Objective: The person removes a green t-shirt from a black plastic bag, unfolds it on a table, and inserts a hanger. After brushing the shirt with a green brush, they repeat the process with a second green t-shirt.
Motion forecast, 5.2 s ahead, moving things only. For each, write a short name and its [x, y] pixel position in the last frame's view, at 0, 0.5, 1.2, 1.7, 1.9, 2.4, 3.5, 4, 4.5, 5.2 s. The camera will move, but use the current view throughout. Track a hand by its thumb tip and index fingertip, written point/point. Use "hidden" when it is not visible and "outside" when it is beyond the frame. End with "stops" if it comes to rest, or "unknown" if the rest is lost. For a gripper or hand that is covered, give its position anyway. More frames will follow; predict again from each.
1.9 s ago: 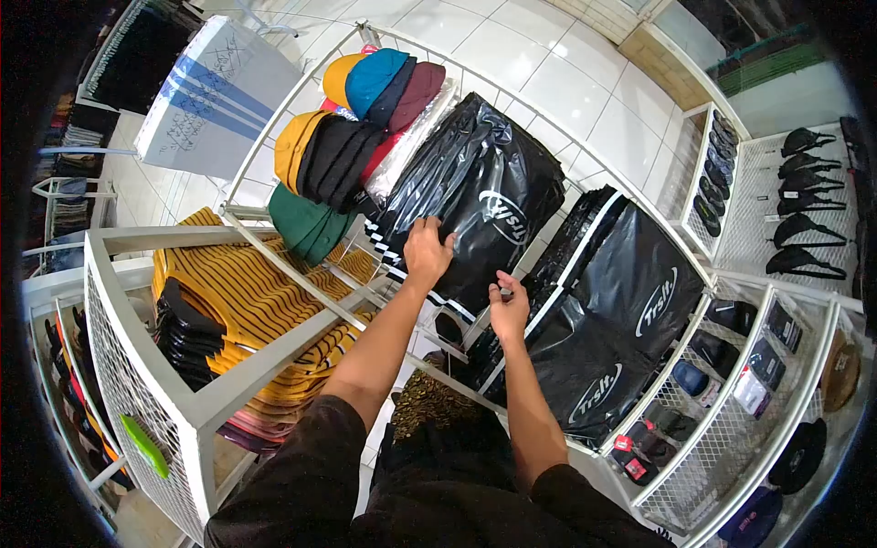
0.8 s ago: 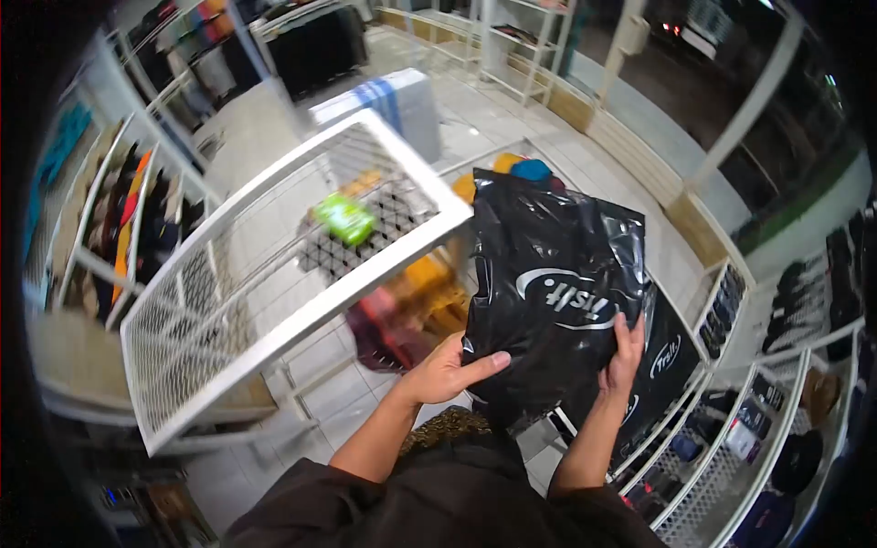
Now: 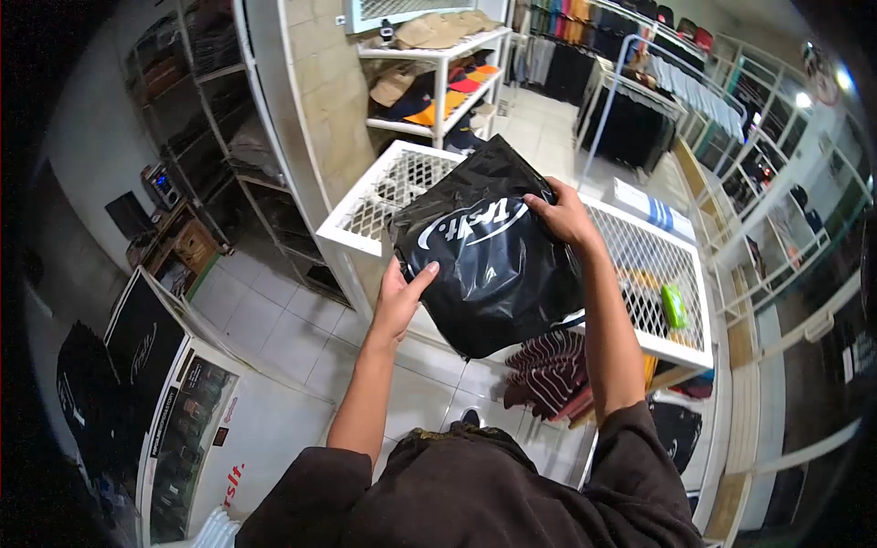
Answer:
black plastic bag with white logo: [486, 249] [461, 215] [476, 210] [470, 213] [467, 212] [468, 218] [406, 192] [362, 185] [416, 195] [442, 202]
green printed t-shirt: hidden hidden hidden hidden [540, 253] [564, 247] [550, 237] stops
left hand: [434, 264]/[430, 243] [433, 259]/[423, 274] [381, 210]/[372, 207] [380, 205]/[376, 206] [381, 206]/[376, 206] [377, 204]/[373, 207] [321, 186]/[316, 179] [286, 241]/[278, 239] [418, 254]/[402, 240] [376, 243]/[374, 236]
right hand: [525, 197]/[531, 188] [464, 163]/[468, 146] [532, 260]/[553, 259] [546, 256]/[548, 250] [533, 257]/[543, 253] [587, 257]/[586, 261] [468, 236]/[473, 226] [431, 132]/[427, 122] [464, 220]/[491, 221] [487, 255]/[516, 238]

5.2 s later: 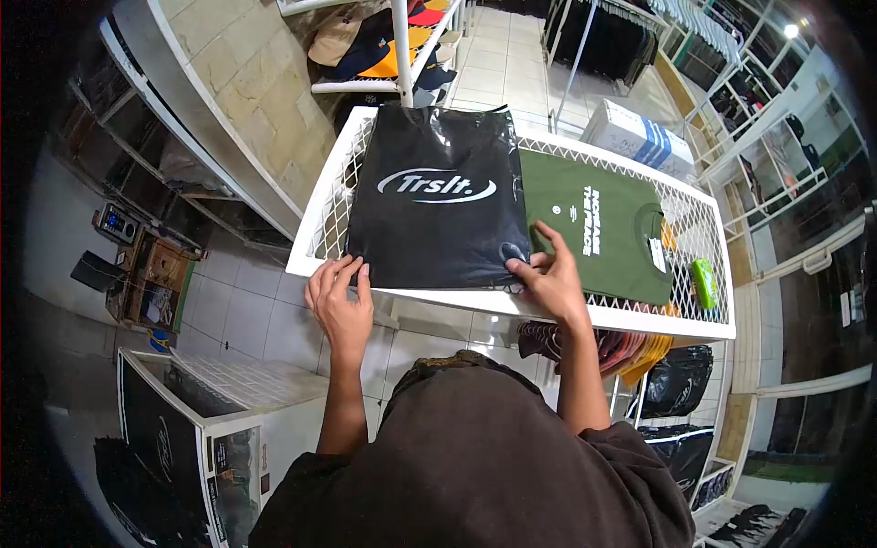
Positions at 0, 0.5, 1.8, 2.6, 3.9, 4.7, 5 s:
black plastic bag with white logo: [438, 199] [437, 205] [418, 214] [199, 390] [164, 431] [161, 441] [162, 441]
left hand: [365, 271]/[358, 261] [359, 278]/[338, 262] [354, 210]/[358, 209] [153, 436]/[149, 419] [189, 500]/[182, 499] stops
right hand: [510, 264]/[538, 228] [503, 192]/[530, 188] [476, 165]/[487, 177] [154, 324]/[172, 329] [134, 381]/[137, 361] [180, 406]/[180, 396] [178, 404]/[179, 395]

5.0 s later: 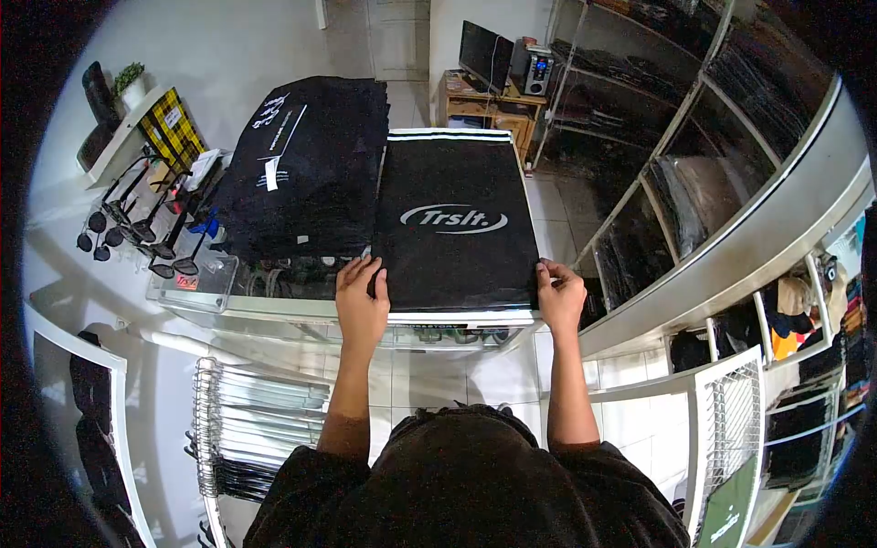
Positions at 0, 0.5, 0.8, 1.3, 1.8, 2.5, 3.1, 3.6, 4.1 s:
green printed t-shirt: [728, 507] [728, 507] [728, 507] [728, 507] [728, 507] [728, 507] [728, 507] [719, 538] [688, 547]
left hand: [382, 272]/[378, 260] [379, 272]/[375, 261] [385, 295]/[379, 282] [382, 311]/[381, 297] [374, 313]/[372, 298] [513, 374]/[519, 357] [694, 523]/[702, 521] [700, 528]/[703, 527] [707, 520]/[711, 513]
right hand: [541, 267]/[544, 263] [541, 267]/[547, 261] [518, 287]/[528, 268] [511, 311]/[521, 285] [513, 311]/[521, 285] [588, 386]/[620, 362] outside outside outside

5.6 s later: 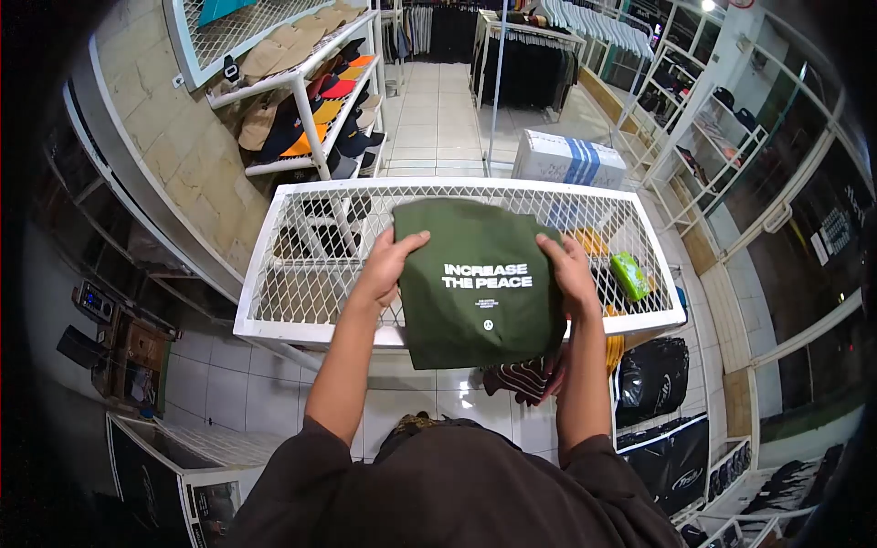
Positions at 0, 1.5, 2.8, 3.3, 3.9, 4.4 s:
green printed t-shirt: [482, 281] [470, 229] [470, 291] [466, 281] [470, 241] [464, 269]
left hand: [425, 233]/[428, 222] [426, 205]/[395, 188] [422, 284]/[392, 254] [411, 228]/[401, 229] [404, 151]/[391, 151] [414, 295]/[397, 263]
right hand: [539, 235]/[530, 233] [519, 210]/[546, 201] [535, 313]/[564, 288] [525, 230]/[533, 232] [537, 144]/[549, 148] [535, 303]/[549, 298]

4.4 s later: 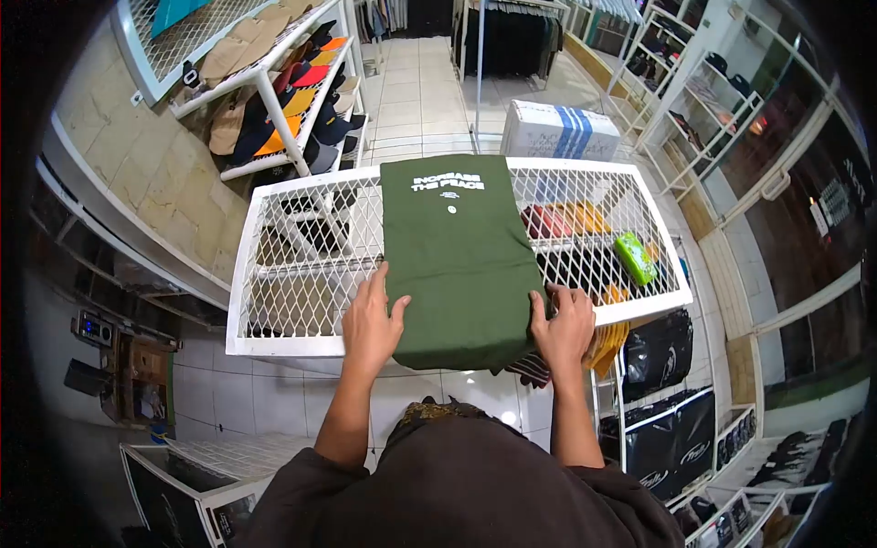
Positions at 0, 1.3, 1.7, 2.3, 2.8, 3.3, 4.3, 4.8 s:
green printed t-shirt: [458, 260] [473, 286] [483, 277] [476, 274] [453, 263] [442, 252] [472, 254] [478, 270]
left hand: [407, 298]/[384, 265] [517, 192]/[499, 183] [507, 182]/[499, 180] [511, 189]/[504, 188] [427, 160]/[430, 163] [411, 174]/[415, 171] [421, 269]/[410, 261] [414, 361]/[411, 366]
right hand: [537, 295]/[551, 289] [528, 345]/[541, 343] [530, 346]/[542, 345] [528, 358]/[536, 335] [457, 377]/[462, 352] [458, 162]/[460, 157] [567, 257]/[569, 255] [518, 322]/[526, 322]

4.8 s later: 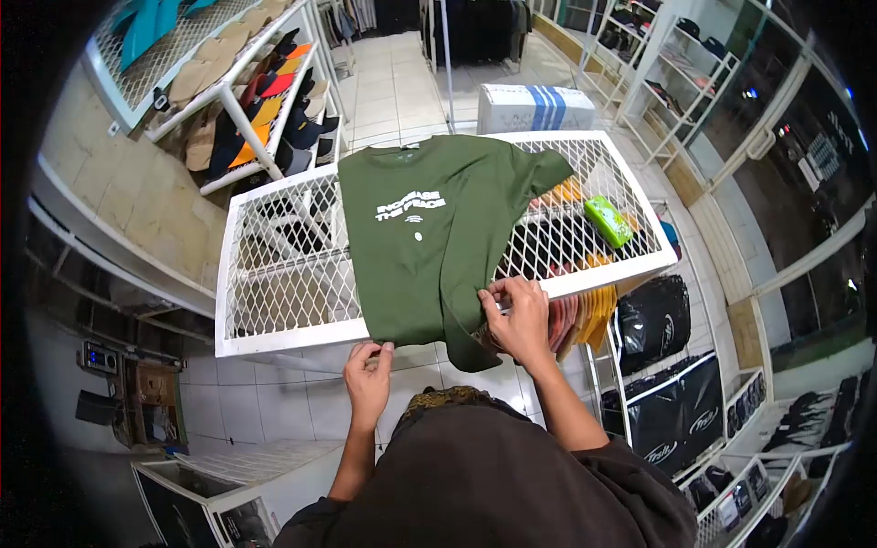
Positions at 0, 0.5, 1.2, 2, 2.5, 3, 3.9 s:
green printed t-shirt: [438, 247] [430, 264] [414, 249] [437, 240] [459, 242] [460, 246] [412, 243]
left hand: [387, 344]/[386, 350] [342, 358]/[347, 371] [371, 363]/[360, 352] [439, 369]/[435, 334] [388, 189]/[382, 178] [398, 171]/[393, 173] [265, 132]/[257, 140]
right hand: [485, 295]/[494, 294] [555, 275]/[556, 270] [335, 202]/[354, 193] [435, 136]/[443, 141] [456, 156]/[468, 156] [458, 153]/[468, 157] [456, 149]/[468, 157]

